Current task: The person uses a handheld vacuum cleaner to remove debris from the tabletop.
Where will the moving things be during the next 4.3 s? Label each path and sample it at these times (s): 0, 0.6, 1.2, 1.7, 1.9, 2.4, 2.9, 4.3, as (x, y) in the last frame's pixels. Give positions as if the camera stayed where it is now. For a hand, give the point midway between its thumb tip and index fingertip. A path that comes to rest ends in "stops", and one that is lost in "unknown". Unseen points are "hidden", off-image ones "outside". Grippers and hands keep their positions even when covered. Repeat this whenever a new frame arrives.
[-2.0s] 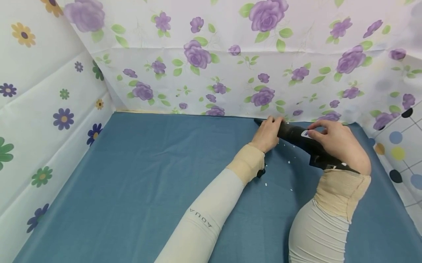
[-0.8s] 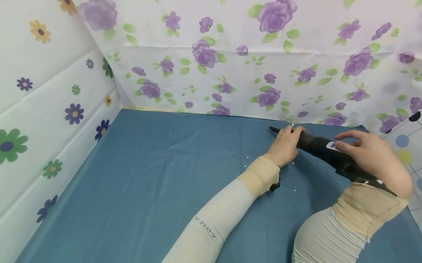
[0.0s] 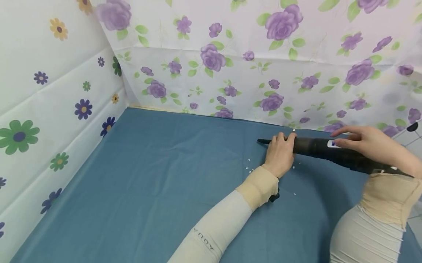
black handheld vacuum cleaner: (316, 148) (317, 150) (313, 152) (311, 152) (311, 153) (313, 155) (310, 156) (321, 159)
left hand: (291, 144) (290, 150) (287, 153) (286, 154) (286, 155) (286, 158) (285, 160) (294, 164)
right hand: (326, 138) (325, 139) (322, 140) (320, 140) (320, 141) (321, 142) (318, 143) (327, 144)

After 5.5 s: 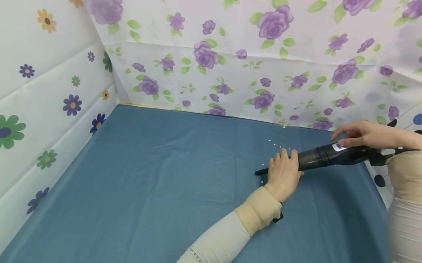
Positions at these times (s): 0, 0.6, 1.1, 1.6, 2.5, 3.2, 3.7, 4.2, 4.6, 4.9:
black handheld vacuum cleaner: (319, 157) (327, 162) (323, 158) (325, 153) (335, 152) (340, 156) (340, 155) (342, 155) (343, 152) (345, 153)
left hand: (295, 162) (302, 168) (298, 164) (298, 157) (312, 162) (318, 169) (317, 166) (315, 159) (317, 155) (318, 157)
right hand: (327, 140) (336, 143) (332, 141) (334, 139) (342, 133) (342, 133) (345, 135) (351, 141) (355, 138) (358, 139)

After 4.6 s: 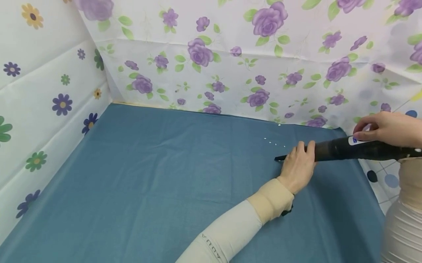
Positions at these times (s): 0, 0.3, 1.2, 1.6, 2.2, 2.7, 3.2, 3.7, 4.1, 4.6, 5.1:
black handheld vacuum cleaner: (337, 149) (339, 150) (343, 155) (347, 154) (346, 155) (340, 153) (335, 152) (335, 150) (340, 150) (335, 150) (327, 151)
left hand: (311, 152) (313, 154) (315, 155) (320, 156) (319, 156) (311, 151) (307, 148) (310, 148) (316, 148) (310, 147) (300, 148)
right hand: (348, 136) (351, 137) (356, 143) (360, 142) (358, 144) (351, 144) (345, 143) (347, 141) (354, 140) (347, 142) (337, 143)

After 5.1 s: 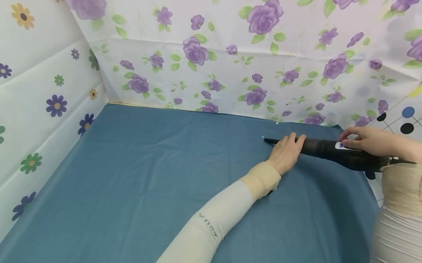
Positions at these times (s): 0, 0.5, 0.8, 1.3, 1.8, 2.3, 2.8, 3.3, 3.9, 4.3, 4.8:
black handheld vacuum cleaner: (324, 149) (319, 147) (317, 145) (314, 148) stops
left hand: (298, 146) (293, 143) (292, 141) (294, 140) (297, 139) (296, 137) stops
right hand: (334, 141) (327, 140) (325, 139) (321, 145) stops

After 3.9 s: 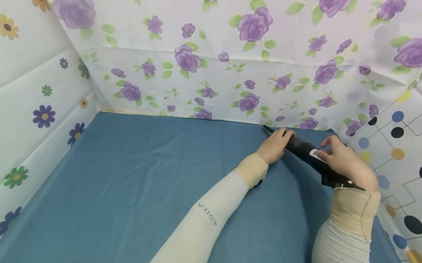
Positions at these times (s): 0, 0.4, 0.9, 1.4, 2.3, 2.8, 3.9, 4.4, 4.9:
black handheld vacuum cleaner: (304, 150) (304, 151) (305, 151) (304, 151) (297, 147) (282, 145) (239, 139) (230, 139) (225, 138)
left hand: (286, 141) (286, 142) (287, 142) (285, 141) (275, 137) (261, 137) (222, 134) (213, 136) (209, 137)
right hand: (313, 149) (312, 151) (313, 151) (313, 150) (307, 146) (294, 144) (254, 136) (244, 134) (238, 132)

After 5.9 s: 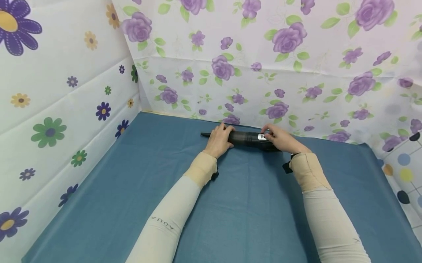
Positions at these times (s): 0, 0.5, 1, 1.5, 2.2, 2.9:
black handheld vacuum cleaner: (247, 140) (246, 140) (246, 142) (246, 146) (246, 150) (246, 150)
right hand: (259, 134) (258, 136) (258, 138) (257, 146) (257, 154) (259, 154)

